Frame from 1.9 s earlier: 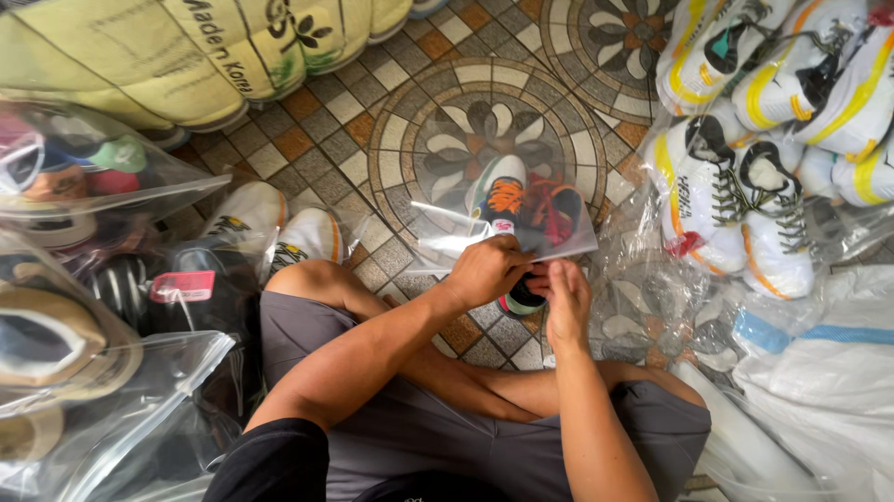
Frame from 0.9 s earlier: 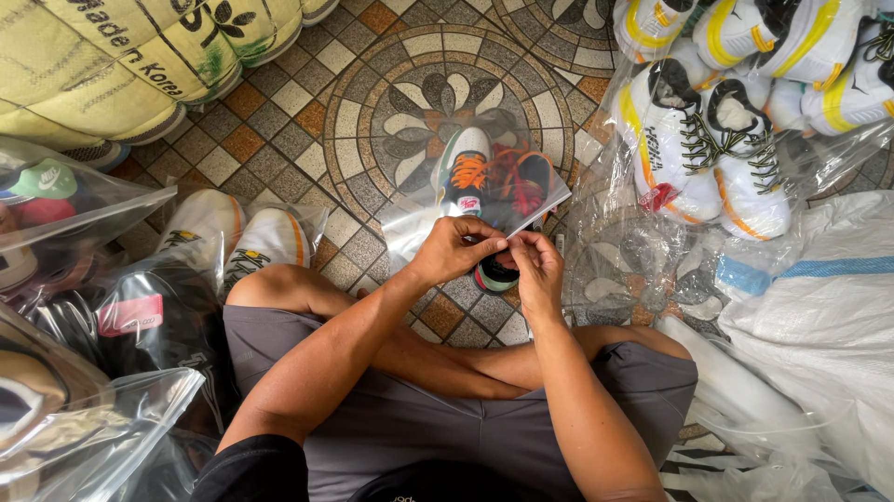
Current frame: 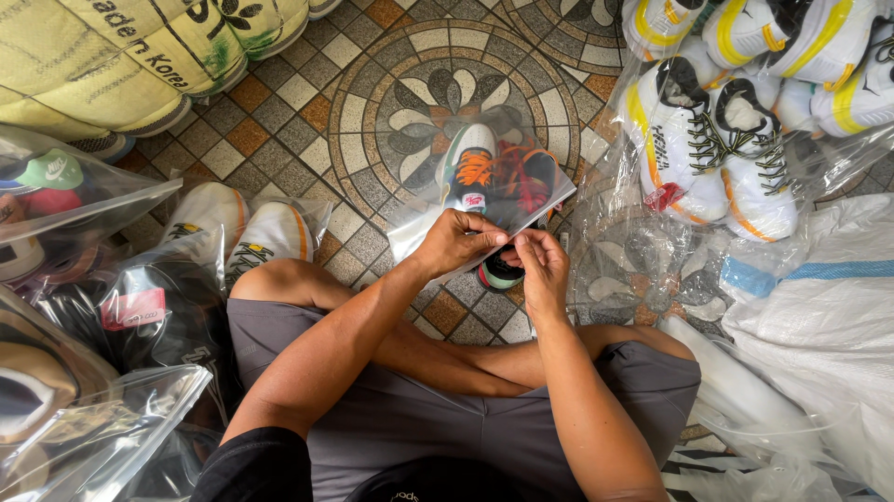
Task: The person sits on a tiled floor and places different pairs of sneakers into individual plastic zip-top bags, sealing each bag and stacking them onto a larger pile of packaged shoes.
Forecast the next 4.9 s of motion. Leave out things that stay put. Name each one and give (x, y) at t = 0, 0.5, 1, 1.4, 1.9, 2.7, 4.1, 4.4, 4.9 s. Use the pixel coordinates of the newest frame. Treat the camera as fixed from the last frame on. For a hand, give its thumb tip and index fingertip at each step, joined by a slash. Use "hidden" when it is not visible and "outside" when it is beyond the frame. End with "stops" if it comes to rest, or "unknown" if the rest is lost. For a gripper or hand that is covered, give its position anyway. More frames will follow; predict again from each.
clear plastic zip-top bag: (478, 188) (478, 189) (473, 189) (477, 187) (478, 188) (478, 194) (511, 174) (502, 172) (504, 172)
left hand: (505, 239)/(505, 234) (504, 238)/(507, 234) (503, 245)/(502, 241) (504, 245)/(506, 242) (507, 241)/(509, 241) (499, 239)/(501, 241) (424, 193)/(433, 185) (434, 196)/(434, 189) (442, 193)/(432, 191)
right hand: (520, 236)/(518, 233) (516, 236)/(515, 233) (502, 241)/(505, 240) (513, 241)/(507, 248) (509, 252)/(506, 264) (522, 247)/(546, 235) (611, 237)/(609, 235) (585, 227)/(598, 235) (597, 226)/(604, 229)

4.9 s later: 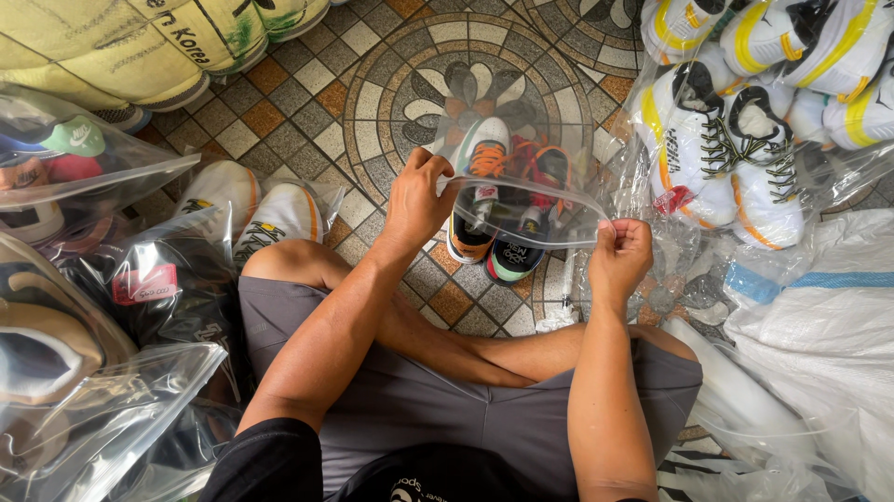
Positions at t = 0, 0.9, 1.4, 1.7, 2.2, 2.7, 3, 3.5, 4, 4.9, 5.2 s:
clear plastic zip-top bag: (520, 165) (515, 174) (518, 159) (492, 123) (478, 145) (456, 143) (465, 151) (472, 130) (463, 141) (466, 143) (473, 150)
pair of multicolored sneakers with orange and red laces: (507, 199) (507, 199) (507, 199) (506, 195) (507, 214) (575, 251) (498, 270) (467, 247) (475, 256) stops
left hand: (458, 181)/(448, 179) (462, 194)/(464, 179) (446, 162)/(451, 163) (424, 148)/(429, 142) (437, 159)/(435, 152) (440, 157)/(439, 155) (445, 168)/(447, 164) (459, 197)/(463, 195) (415, 198)/(402, 168) (407, 193)/(403, 182) (409, 203)/(408, 197)
right hand: (608, 223)/(614, 227) (592, 226)/(597, 223) (568, 222)/(568, 210) (492, 232)/(512, 245) (505, 250)/(522, 244) (596, 309)/(614, 311) (537, 315)/(551, 311) (461, 279)/(476, 287) (535, 216)/(549, 179) (531, 198)/(538, 197) (533, 208)/(547, 193)

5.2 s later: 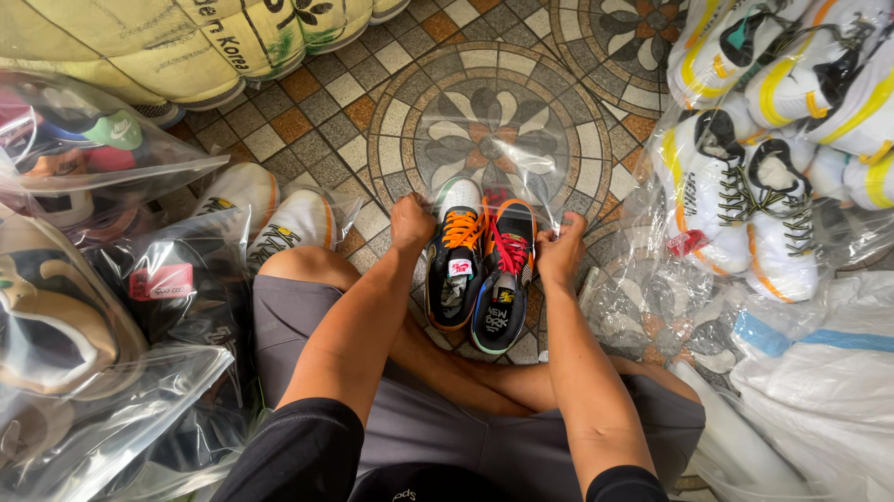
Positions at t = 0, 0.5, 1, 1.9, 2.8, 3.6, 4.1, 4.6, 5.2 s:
clear plastic zip-top bag: (492, 170) (497, 187) (499, 202) (502, 221) (505, 216) (506, 219) (502, 218) (502, 217) (495, 215)
red price label: hidden hidden (535, 283) (538, 295) (520, 279) (522, 274) (515, 282) (523, 268) (524, 269)
left hand: (425, 215)/(424, 209) (434, 230)/(434, 228) (433, 236)/(432, 237) (485, 242)/(488, 226) (522, 253)/(510, 254) (511, 286)/(514, 267) (510, 272)/(504, 270) (524, 288)/(513, 269) (523, 277)/(528, 264)
right hand: (546, 231)/(560, 218) (540, 264)/(540, 259) (541, 293)/(535, 287) (552, 290)/(548, 293) (527, 281)/(537, 279) (523, 284)/(530, 267) (526, 282)/(525, 270) (535, 273)/(532, 268) (537, 268)/(527, 263)

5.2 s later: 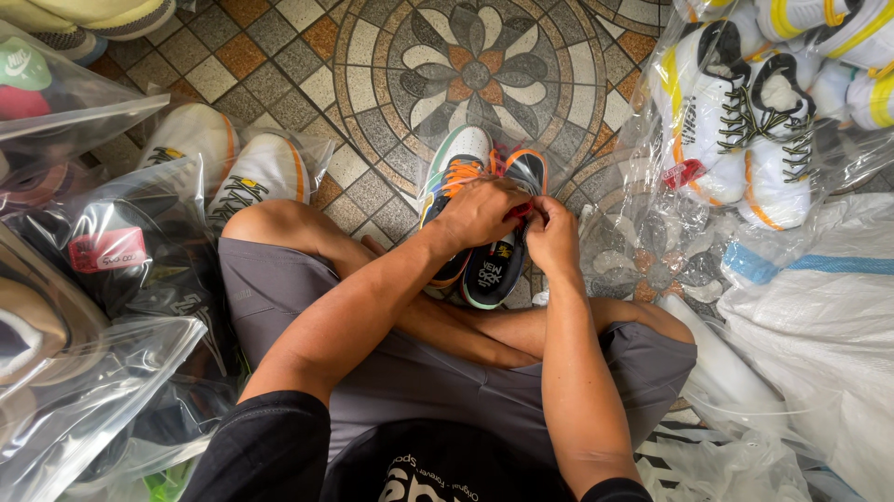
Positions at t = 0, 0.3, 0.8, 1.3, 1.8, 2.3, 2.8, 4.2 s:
clear plastic zip-top bag: (486, 153) (488, 153) (488, 154) (489, 155) (491, 156) (489, 154) (489, 160) (487, 183)
left hand: (519, 220)/(524, 206) (507, 213)/(507, 222) (517, 217)/(514, 217) (524, 228)/(513, 212) (525, 227)/(512, 216) (428, 201)/(432, 190) (410, 193)/(410, 192) (407, 251)/(398, 249)
right hand: (533, 210)/(522, 205) (532, 206)/(525, 198) (532, 205)/(536, 200) (533, 206)/(539, 201) (529, 218)/(532, 210) (536, 247)/(545, 226) (540, 252)/(540, 245) (523, 290)/(520, 304)

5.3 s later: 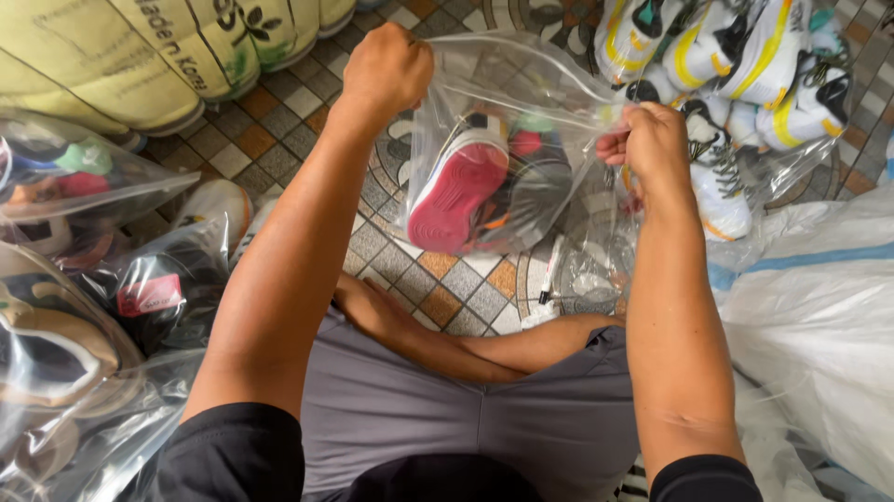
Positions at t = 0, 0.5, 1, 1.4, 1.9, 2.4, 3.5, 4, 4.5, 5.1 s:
clear plastic zip-top bag: (506, 139) (465, 170) (479, 187) (478, 190) (484, 196) (478, 195) (478, 190) (467, 194) stops
pair of multicolored sneakers with orange and red laces: (489, 184) (477, 157) (487, 168) (484, 171) stops
red price label: hidden (500, 143) (505, 172) stops
left hand: (415, 58)/(408, 88) (389, 260)/(379, 259) (473, 196)/(456, 156) (474, 206)/(454, 161) (477, 224)/(449, 167) (448, 207)/(416, 237) (384, 238)/(374, 228) (461, 269)/(464, 262) (497, 293)/(499, 292) (507, 286)/(503, 291)
right hand: (630, 122)/(616, 123) (518, 274)/(514, 277) (478, 226)/(494, 193) (474, 229)/(490, 196) (485, 238)/(502, 203) (510, 244)/(504, 262) (524, 272)/(522, 288) (511, 292)/(510, 294) (512, 286)/(514, 292) (514, 281)/(516, 288)

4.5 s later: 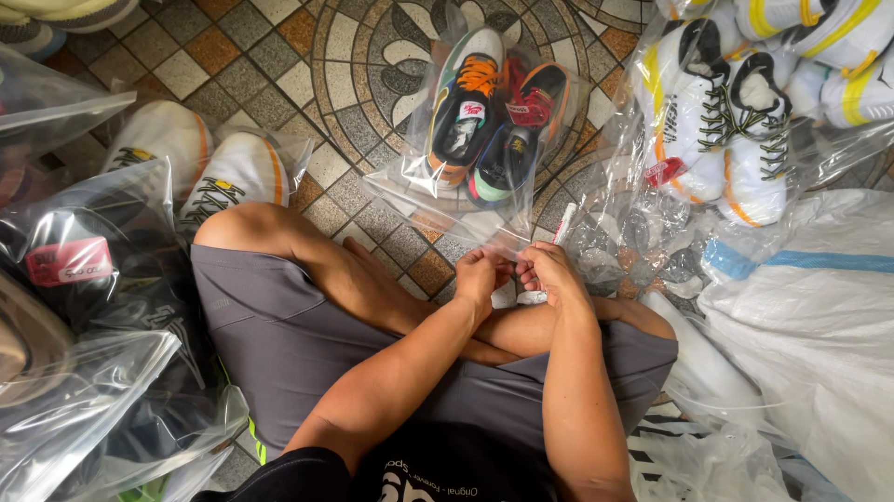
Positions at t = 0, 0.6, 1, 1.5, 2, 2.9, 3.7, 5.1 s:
left hand: (499, 257)/(501, 256) (512, 254)/(506, 258) (508, 242)/(504, 255) (510, 238)/(509, 249) (498, 233)/(497, 244) (491, 227)/(491, 238) (484, 223)/(483, 233) (481, 221)/(482, 234)
right hand: (516, 252)/(518, 259) (519, 247)/(521, 255) (519, 247)/(520, 253) (511, 244)/(515, 251) (513, 241)/(515, 247) (504, 231)/(502, 250) (507, 230)/(505, 247) (500, 225)/(504, 236)

